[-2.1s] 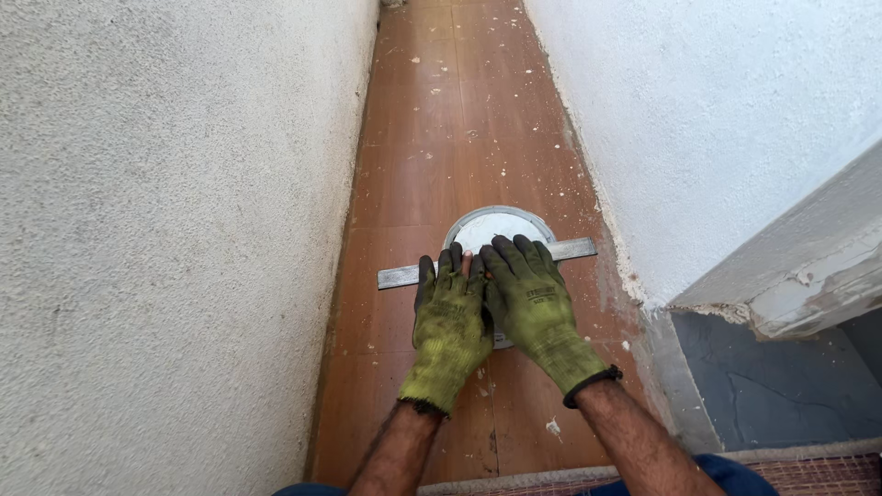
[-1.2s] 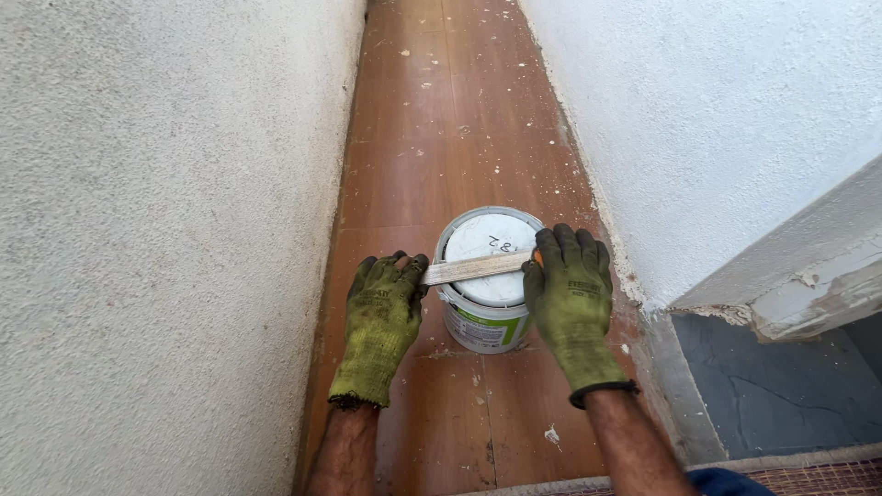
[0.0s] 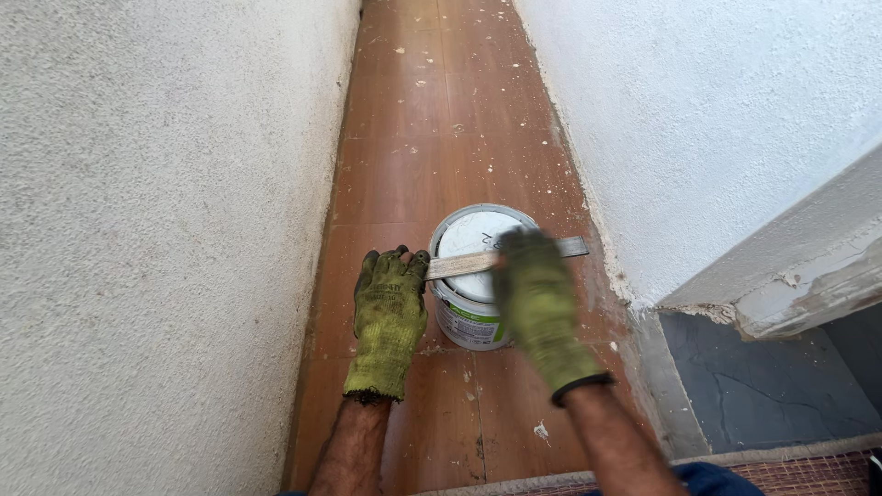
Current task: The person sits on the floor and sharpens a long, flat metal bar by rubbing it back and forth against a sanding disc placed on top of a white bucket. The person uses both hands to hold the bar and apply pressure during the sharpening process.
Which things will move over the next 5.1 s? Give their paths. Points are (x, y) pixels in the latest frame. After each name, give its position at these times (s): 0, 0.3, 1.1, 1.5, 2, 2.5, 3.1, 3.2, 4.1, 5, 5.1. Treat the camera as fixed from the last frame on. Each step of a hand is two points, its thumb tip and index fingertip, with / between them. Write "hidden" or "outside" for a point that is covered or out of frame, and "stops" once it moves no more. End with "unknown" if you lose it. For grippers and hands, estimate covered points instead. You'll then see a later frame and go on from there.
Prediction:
orange and yellow sanding disc: (559, 252) (562, 251) (451, 270) (449, 278) (539, 246) (533, 247) (561, 234) (565, 237) (543, 226) (553, 219) (546, 222)
left hand: (413, 282)/(419, 254) (427, 283)/(421, 256) (419, 281)/(415, 267) (423, 275)/(408, 276) (430, 282)/(407, 317) (436, 295)/(407, 311) (413, 307)/(407, 292) (405, 304)/(404, 292) stops
right hand: (491, 265)/(501, 236) (525, 253)/(539, 230) (441, 286)/(439, 249) (439, 297)/(437, 256) (514, 258)/(521, 224) (521, 250)/(523, 226) (541, 246)/(548, 214) (544, 255)/(554, 214) (532, 195)/(538, 213) (528, 197)/(543, 207) (533, 194)/(547, 205)

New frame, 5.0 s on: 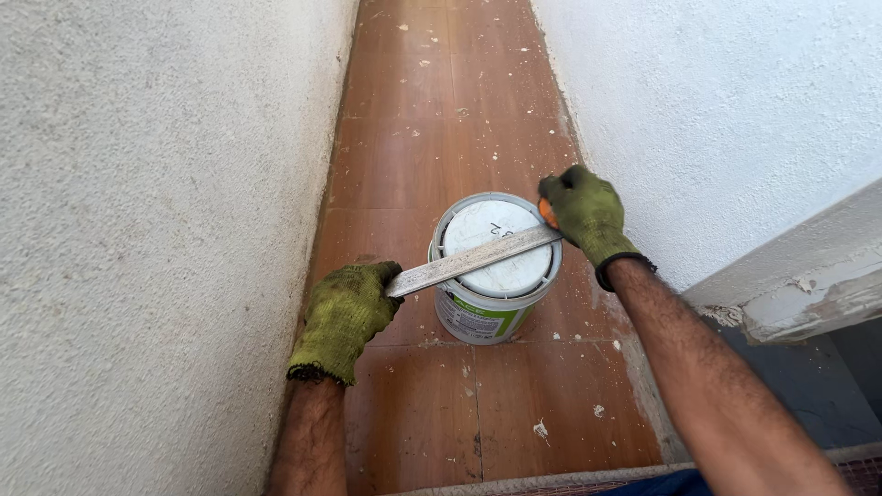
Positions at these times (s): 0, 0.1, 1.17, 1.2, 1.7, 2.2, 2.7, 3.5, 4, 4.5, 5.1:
left hand: (394, 300)/(394, 289) (396, 298)/(395, 286) (400, 300)/(399, 290) (398, 302)/(399, 292) (400, 302)/(400, 288) (399, 300)/(399, 286) (399, 302)/(399, 290) (402, 302)/(402, 291) (407, 300)/(404, 286) (407, 278)/(410, 259) (414, 284)/(407, 255)
right hand: (533, 187)/(547, 198) (538, 184)/(552, 196) (528, 193)/(531, 193) (525, 194)/(527, 192) (477, 219)/(469, 209) (460, 201)/(474, 167) (464, 207)/(471, 181) (469, 203)/(472, 183) (458, 212)/(462, 188) (450, 215)/(458, 196) (460, 200)/(488, 191)

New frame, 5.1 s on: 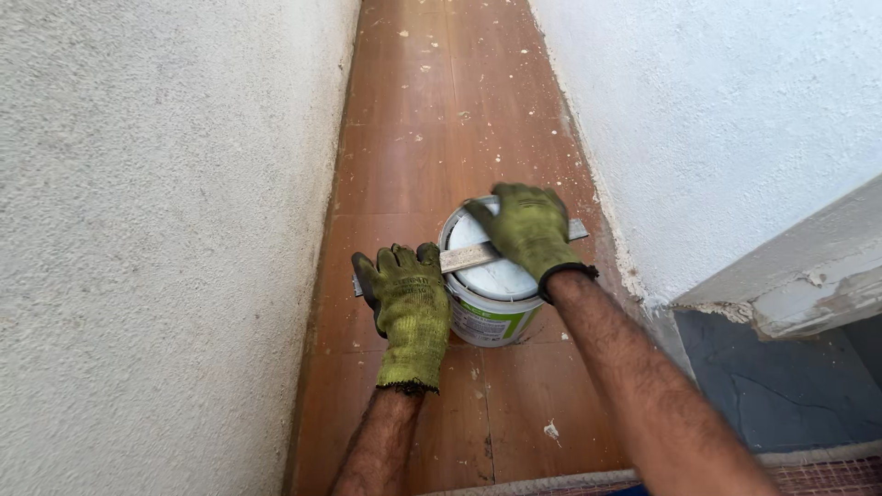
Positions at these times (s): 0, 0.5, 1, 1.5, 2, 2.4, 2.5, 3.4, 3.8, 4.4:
left hand: (424, 287)/(416, 257) (432, 285)/(427, 259) (437, 281)/(430, 249) (451, 273)/(435, 258) stops
right hand: (468, 202)/(496, 193) (446, 214)/(473, 206) (435, 235)/(440, 213) (466, 207)/(477, 194) (490, 219)/(490, 188) (525, 195)/(522, 179) (520, 204)/(516, 186) (507, 203)/(517, 189) (480, 218)/(487, 188) (488, 200)/(493, 180)

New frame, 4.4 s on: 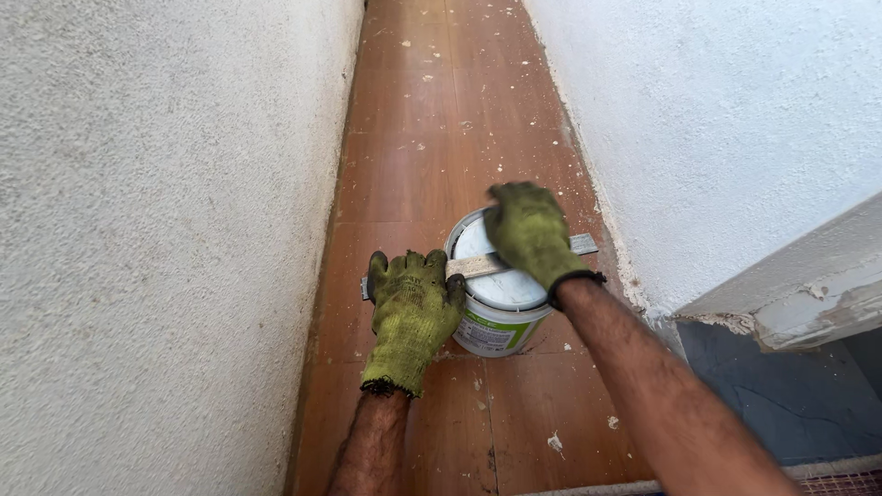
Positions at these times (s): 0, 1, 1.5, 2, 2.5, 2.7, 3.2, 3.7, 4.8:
long flat metal bar: (480, 266) (486, 266) (507, 256) (528, 245) (535, 241) (534, 244) (527, 246) (505, 260) (486, 255)
left hand: (455, 278)/(435, 270) (429, 264)/(419, 254) (379, 226)/(408, 223) (334, 246)/(401, 218) (341, 247)/(408, 221) (339, 249)/(406, 225) (425, 242)/(423, 230) (413, 262)/(408, 288) (465, 265)/(452, 246)
right hand: (487, 210)/(493, 190) (472, 243)/(461, 215) (462, 234)/(462, 202) (449, 241)/(456, 212) (427, 233)/(434, 210) (427, 225)/(439, 201) (462, 224)/(469, 193) (465, 240)/(478, 199) (476, 238)/(493, 200)

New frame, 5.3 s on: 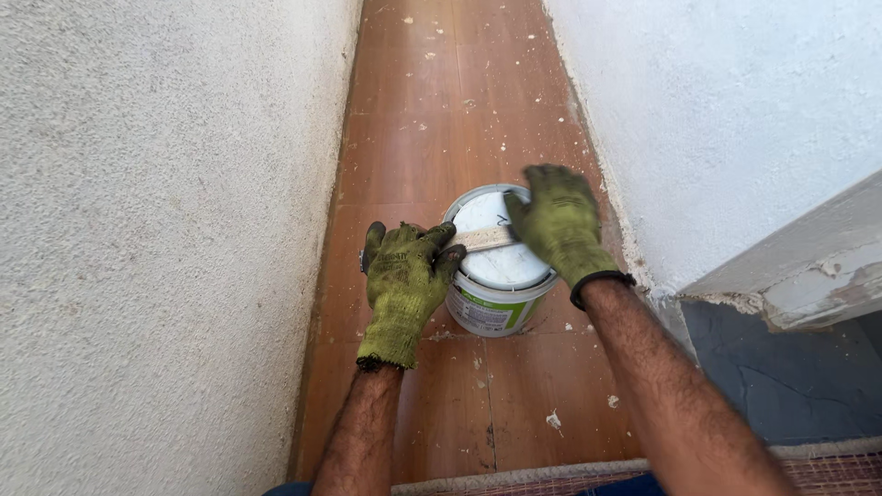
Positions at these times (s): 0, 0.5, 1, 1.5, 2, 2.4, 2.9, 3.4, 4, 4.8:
long flat metal bar: (480, 240) (478, 241) (482, 241) (484, 237) (481, 239) (484, 236) (491, 235) (490, 233) (485, 236) (501, 231)
left hand: (458, 250)/(445, 230) (458, 252)/(442, 233) (412, 263)/(424, 237) (402, 265)/(421, 239) (404, 266)/(420, 244) (400, 264)/(398, 248) (307, 218)/(380, 213) (323, 216)/(370, 225) (323, 221)/(363, 227) (335, 220)/(369, 225)
right hand: (493, 208)/(512, 178) (523, 195)/(544, 175) (527, 195)/(548, 167) (527, 195)/(544, 177) (527, 194)/(545, 171) (485, 206)/(491, 180) (360, 246)/(374, 209) (438, 212)/(457, 184) (479, 202)/(495, 172) (378, 231)/(382, 197)

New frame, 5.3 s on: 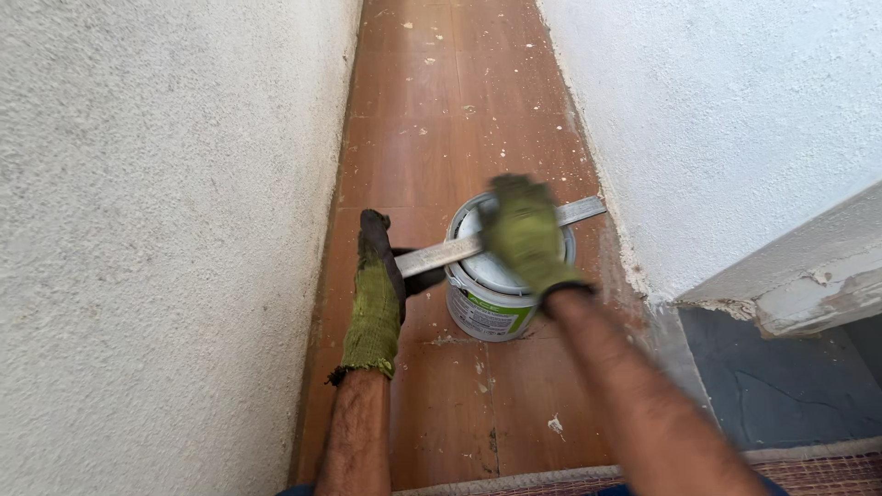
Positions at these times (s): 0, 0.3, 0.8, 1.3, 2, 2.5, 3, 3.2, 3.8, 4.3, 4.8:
orange and yellow sanding disc: hidden hidden hidden hidden (539, 237) (549, 236) (556, 234) (539, 238) (529, 246) (539, 231) (573, 214)
left hand: (374, 219)/(394, 230) (366, 228)/(395, 244) (397, 240)/(416, 259) (401, 240)/(414, 266) (414, 239)/(415, 268) (426, 253)/(422, 263) (428, 258)/(424, 270) (429, 257)/(426, 263) (432, 256)/(428, 271) stops
right hand: (479, 209)/(491, 189) (449, 223)/(456, 205) (410, 235)/(413, 209) (414, 234)/(425, 207) (566, 221)/(568, 189) (521, 255)/(524, 219) (521, 257)/(527, 220) (515, 258)/(520, 222) (519, 259)/(519, 222) (509, 251)/(516, 216) (551, 228)/(563, 195)

